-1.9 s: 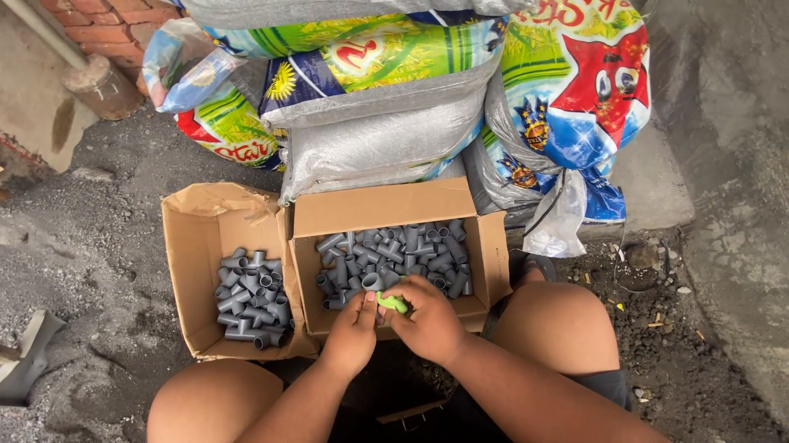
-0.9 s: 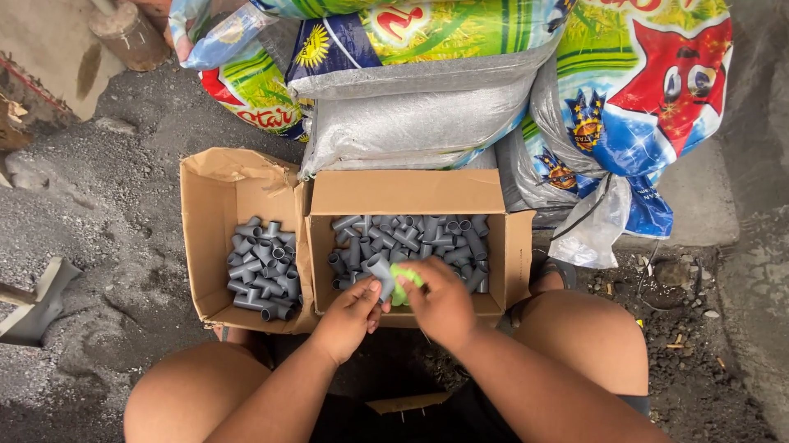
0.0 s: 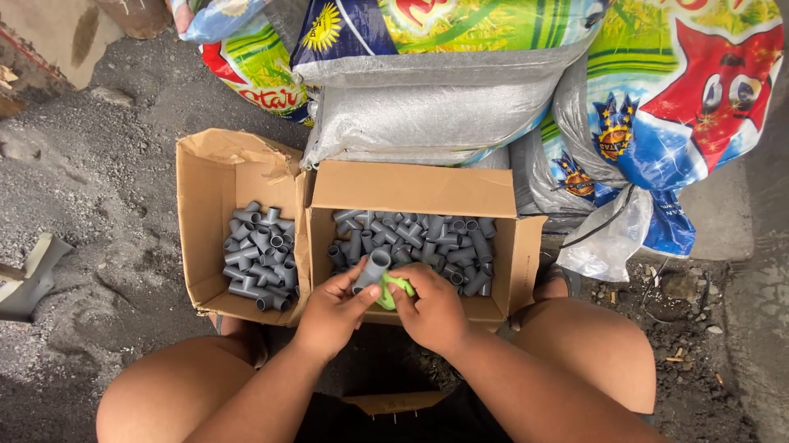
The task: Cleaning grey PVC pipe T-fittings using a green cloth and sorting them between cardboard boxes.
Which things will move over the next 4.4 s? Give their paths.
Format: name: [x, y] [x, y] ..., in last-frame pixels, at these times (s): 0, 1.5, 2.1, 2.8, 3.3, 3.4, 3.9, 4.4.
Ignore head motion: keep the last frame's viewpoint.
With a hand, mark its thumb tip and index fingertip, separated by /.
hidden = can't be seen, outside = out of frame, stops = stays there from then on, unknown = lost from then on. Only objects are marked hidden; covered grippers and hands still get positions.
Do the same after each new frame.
green cloth: [393, 292] [403, 284] [404, 280] [393, 295] [397, 286] [399, 283] [393, 290] [378, 301]
left hand: [374, 293]/[366, 266] [377, 289]/[371, 264] [372, 282]/[378, 282] [371, 290]/[380, 292] [370, 291]/[380, 300] [369, 289]/[379, 300] [358, 286]/[374, 310] [356, 292]/[369, 323]
right hand: [392, 283]/[389, 271] [406, 261]/[400, 252] [411, 265]/[403, 255] [396, 282]/[390, 274] [396, 280]/[396, 265] [401, 274]/[402, 260] [392, 287]/[393, 272] [377, 302]/[373, 289]

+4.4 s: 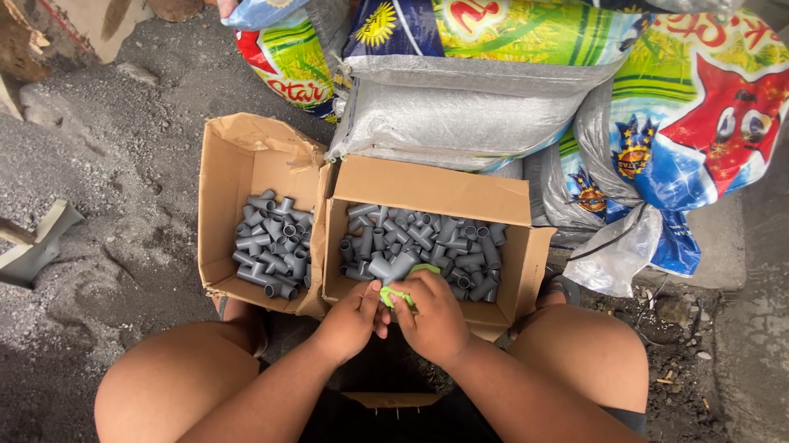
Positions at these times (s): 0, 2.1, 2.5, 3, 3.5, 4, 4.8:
green cloth: [399, 293] [513, 253] [499, 253] [477, 256] [480, 243] [488, 251] [465, 279]
left hand: [379, 281]/[388, 313] [700, 324]/[778, 312] [403, 248]/[416, 236] [393, 275]/[388, 246] [384, 267]/[397, 229] [389, 252]/[377, 242] [396, 284]/[391, 254]
right hand: [398, 294]/[395, 281] [557, 208]/[553, 203] [522, 232]/[521, 216] [481, 248]/[468, 234] [469, 251]/[457, 242] [508, 230]/[499, 220] [461, 270]/[465, 257]

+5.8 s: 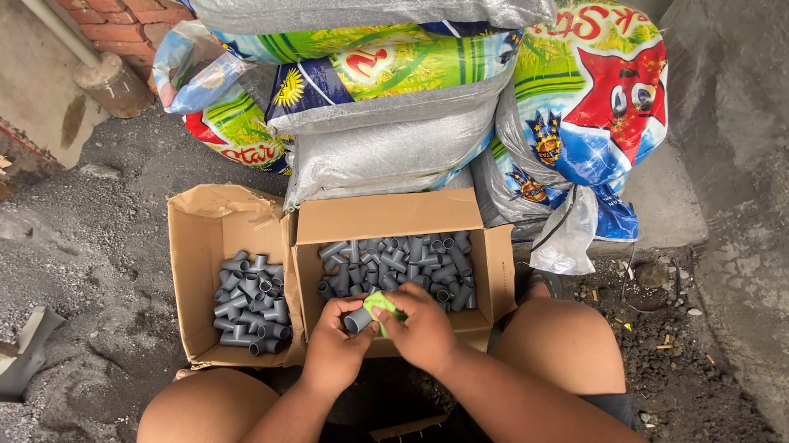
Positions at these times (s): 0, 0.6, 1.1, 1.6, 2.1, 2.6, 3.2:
green cloth: [380, 306] [386, 308] [383, 317] [399, 306] [392, 313] [385, 314] [391, 310]
left hand: [376, 325]/[363, 306] [380, 328]/[368, 311] [372, 335]/[368, 299] [381, 333]/[377, 315] [377, 329]/[369, 303] stops
right hand: [377, 311]/[381, 295] [381, 315]/[382, 299] [374, 326]/[376, 316] [392, 302]/[401, 294] [390, 306]/[385, 299] [388, 310]/[379, 300] [388, 305]/[388, 299]

